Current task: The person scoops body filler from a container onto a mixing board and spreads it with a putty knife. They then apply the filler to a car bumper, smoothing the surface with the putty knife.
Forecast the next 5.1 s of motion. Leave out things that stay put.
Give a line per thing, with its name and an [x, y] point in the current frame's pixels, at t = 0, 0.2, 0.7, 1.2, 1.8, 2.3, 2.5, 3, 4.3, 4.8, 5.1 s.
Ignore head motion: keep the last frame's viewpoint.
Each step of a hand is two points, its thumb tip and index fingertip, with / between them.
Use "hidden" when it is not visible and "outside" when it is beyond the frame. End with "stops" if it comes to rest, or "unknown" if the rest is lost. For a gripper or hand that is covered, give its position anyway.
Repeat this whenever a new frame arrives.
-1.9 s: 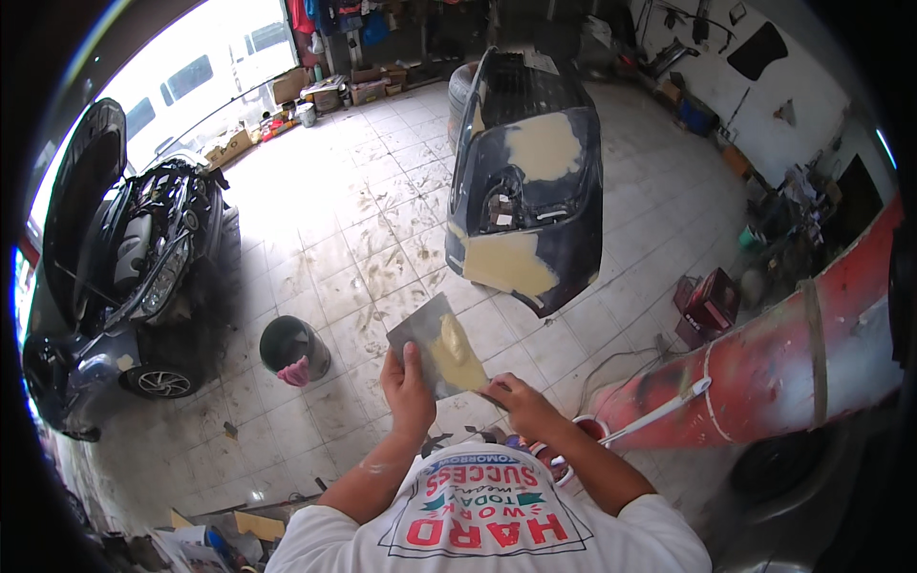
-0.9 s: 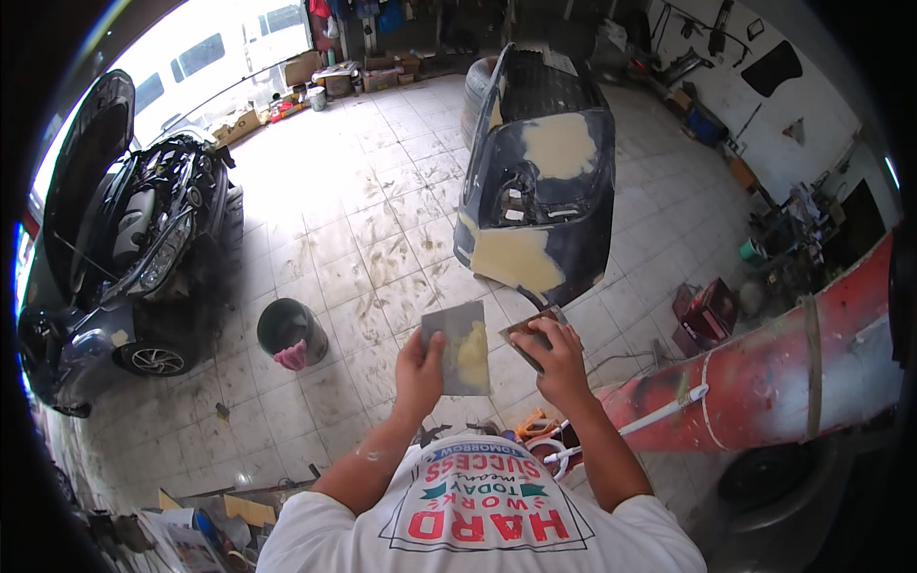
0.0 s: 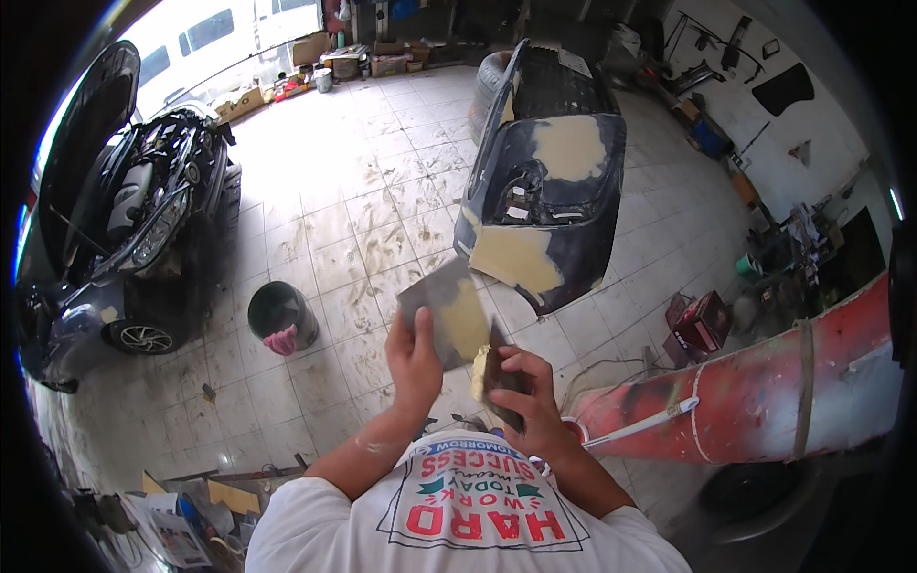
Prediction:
grey metal mixing board with yellow filler: [446, 314] [469, 352] [471, 320] [473, 349] [457, 333] [448, 288] [468, 318] [448, 298] [433, 314] [456, 342] [454, 327]
rusty metal putty spreader: [500, 375] [519, 341] [502, 364] [521, 340] [530, 357] [484, 374] [509, 331] [504, 366] [486, 387] [534, 361] [495, 390]
left hand: [422, 312]/[431, 303] [448, 333]/[460, 329] [460, 319]/[461, 316] [445, 331]/[457, 327] [445, 325]/[450, 326] [428, 290]/[434, 289] [436, 294]/[453, 291] [437, 290]/[442, 287] [411, 316]/[420, 316] [431, 327]/[443, 320] [423, 315]/[435, 309]
right hand: [505, 402]/[489, 383] [528, 371]/[505, 340] [505, 391]/[477, 373] [527, 363]/[514, 330] [533, 380]/[516, 344] [498, 411]/[468, 391] [510, 368]/[499, 335] [505, 401]/[467, 377] [489, 423]/[460, 396] [534, 375]/[523, 341] [498, 399]/[485, 365]

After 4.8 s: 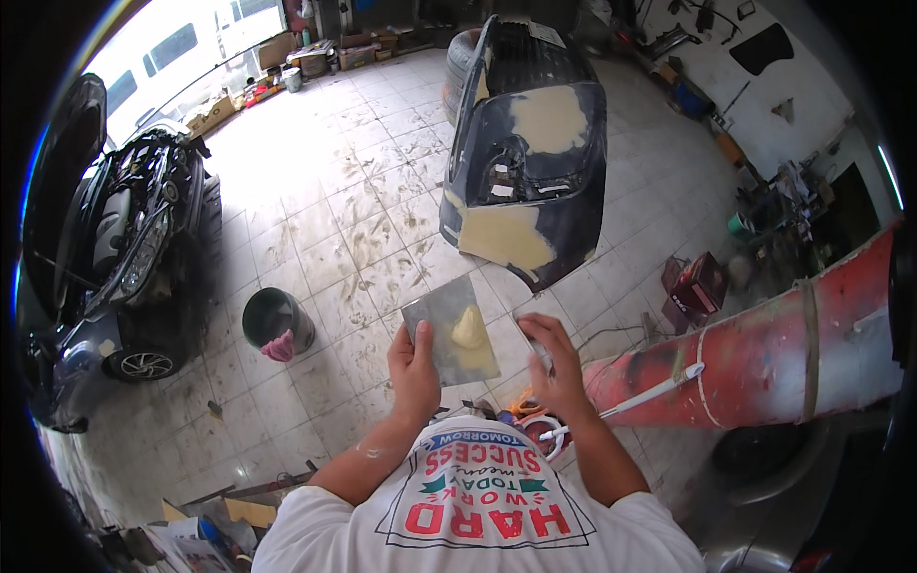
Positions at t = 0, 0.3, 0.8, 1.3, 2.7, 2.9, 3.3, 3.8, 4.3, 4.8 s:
grey metal mixing board with yellow filler: [451, 332] [447, 318] [460, 310] [446, 327] [463, 321] [455, 310] [455, 314] [446, 304] [452, 323] [474, 301]
rusty metal putty spreader: [534, 344] [497, 377] [494, 362] [535, 327] [518, 318] [527, 351] [522, 354] [488, 372] [541, 322] [504, 335]
left hand: [424, 321]/[436, 311] [414, 310]/[426, 301] [446, 310]/[447, 303] [423, 313]/[433, 306] [435, 299]/[449, 296] [429, 300]/[442, 293] [431, 303]/[443, 296] [422, 307]/[428, 298] [434, 313]/[444, 307] [456, 312]/[459, 313]
right hand: [535, 358]/[520, 325] [501, 385]/[484, 352] [497, 397]/[469, 373] [545, 351]/[509, 327] [526, 347]/[505, 309] [523, 372]/[531, 330] [540, 376]/[512, 339] [501, 409]/[467, 384] [548, 357]/[518, 330] [511, 385]/[484, 351]

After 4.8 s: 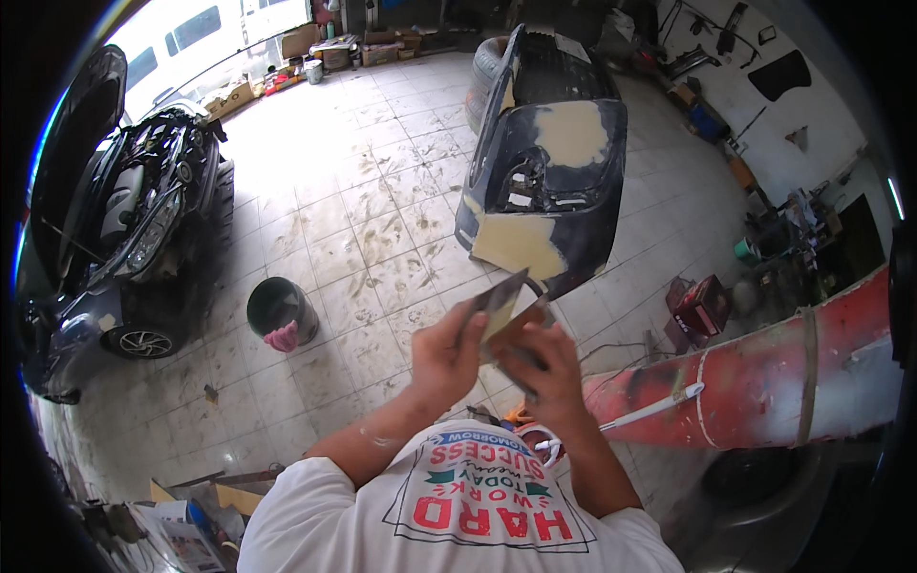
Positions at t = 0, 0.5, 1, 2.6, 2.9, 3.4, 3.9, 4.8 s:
grey metal mixing board with yellow filler: [496, 307] [488, 334] [489, 312] [481, 321] [469, 310] [461, 326] [475, 322] [447, 309]
rusty metal putty spreader: [519, 342] [547, 323] [514, 384] [508, 372] [508, 363] [513, 369] [504, 350] [486, 359]
left hand: [478, 315]/[479, 318] [462, 311]/[478, 307] [457, 299]/[472, 290] [466, 319]/[468, 314] [437, 291]/[456, 282] [428, 315]/[441, 306] [462, 336]/[463, 323] [430, 305]/[434, 296]
right hand: [521, 391]/[498, 356] [548, 352]/[528, 321] [524, 397]/[502, 370] [507, 412]/[481, 379] [508, 390]/[495, 369] [507, 380]/[505, 347] [510, 385]/[480, 360] [499, 393]/[461, 370]

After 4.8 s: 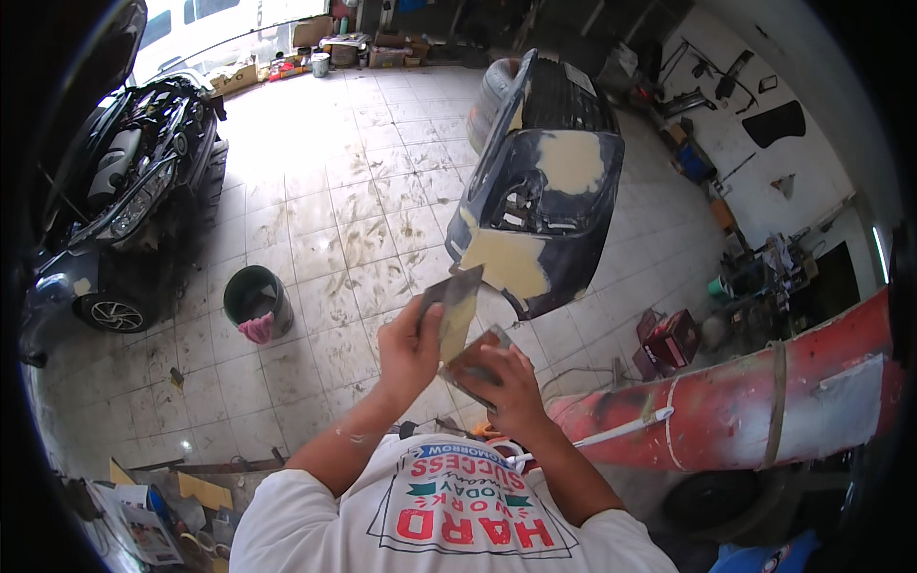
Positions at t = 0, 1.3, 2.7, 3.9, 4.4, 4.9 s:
grey metal mixing board with yellow filler: [451, 312] [448, 325] [454, 330] [461, 324] [494, 354] [464, 304]
rusty metal putty spreader: [480, 365] [524, 352] [537, 341] [524, 356] [544, 345] [517, 380]
left hand: [436, 306]/[440, 298] [417, 317]/[431, 307] [444, 314]/[449, 308] [435, 313]/[447, 302] [483, 340]/[485, 325] [446, 279]/[456, 274]
right hand: [488, 399]/[456, 374] [516, 371]/[520, 333] [534, 374]/[511, 345] [523, 378]/[533, 347] [544, 372]/[526, 344] [501, 397]/[502, 380]

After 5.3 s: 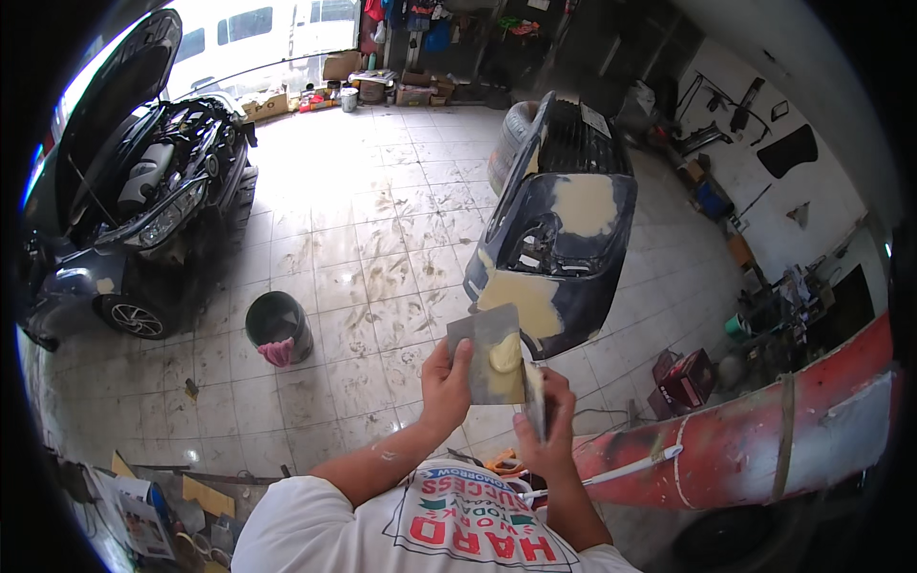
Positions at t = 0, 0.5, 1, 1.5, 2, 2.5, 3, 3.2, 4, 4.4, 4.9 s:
grey metal mixing board with yellow filler: [487, 355] [476, 344] [514, 378] [508, 390] [511, 364] [492, 362] [495, 343] [514, 358] [478, 394] [484, 364] [480, 400]
rusty metal putty spreader: [534, 398] [558, 394] [534, 426] [546, 378] [526, 394] [523, 380] [508, 399] [546, 380] [555, 388] [504, 420] [555, 394]
left hand: [465, 341]/[474, 330] [460, 331]/[470, 321] [501, 364]/[509, 355] [503, 378]/[504, 374] [499, 365]/[502, 357] [472, 335]/[484, 336] [481, 341]/[482, 339] [499, 358]/[504, 347] [465, 376]/[470, 374] [466, 353]/[465, 352] [465, 375]/[471, 374]
right hand: [525, 412]/[543, 377] [569, 392]/[578, 369] [533, 392]/[517, 391] [552, 401]/[538, 368] [521, 413]/[511, 389] [512, 412]/[513, 383] [507, 427]/[486, 402] [535, 410]/[532, 381] [552, 411]/[538, 383] [499, 452]/[486, 425] [548, 413]/[537, 391]

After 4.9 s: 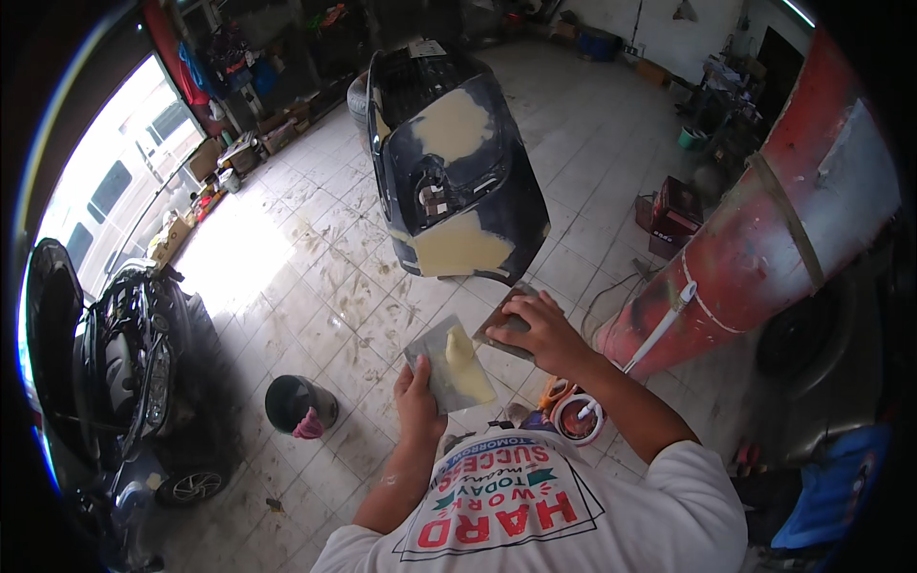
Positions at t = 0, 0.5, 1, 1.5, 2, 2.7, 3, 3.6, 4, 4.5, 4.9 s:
grey metal mixing board with yellow filler: [450, 367] [452, 329] [426, 323] [450, 347] [432, 338] [393, 319] [421, 349] [411, 324] [423, 342] [423, 335] [410, 338]
rusty metal putty spreader: [512, 319] [497, 322] [473, 343] [500, 316] [503, 364] [466, 372] [500, 312] [461, 351] [462, 352] [463, 346] [465, 365]
left hand: [419, 354]/[429, 349] [429, 332]/[433, 335] [411, 332]/[419, 330] [415, 337]/[429, 327] [404, 335]/[415, 324] [376, 319]/[383, 311] [388, 336]/[400, 328] [400, 336]/[402, 329] [389, 334]/[402, 321] [414, 353]/[409, 334] [381, 330]/[392, 320]
right hand: [519, 340]/[491, 328] [510, 353]/[479, 334] [488, 376]/[453, 361] [516, 332]/[478, 319] [514, 365]/[482, 342] [487, 397]/[454, 390] [520, 333]/[478, 328] [485, 384]/[448, 372] [481, 378]/[445, 361] [485, 365]/[444, 359] [477, 395]/[451, 379]

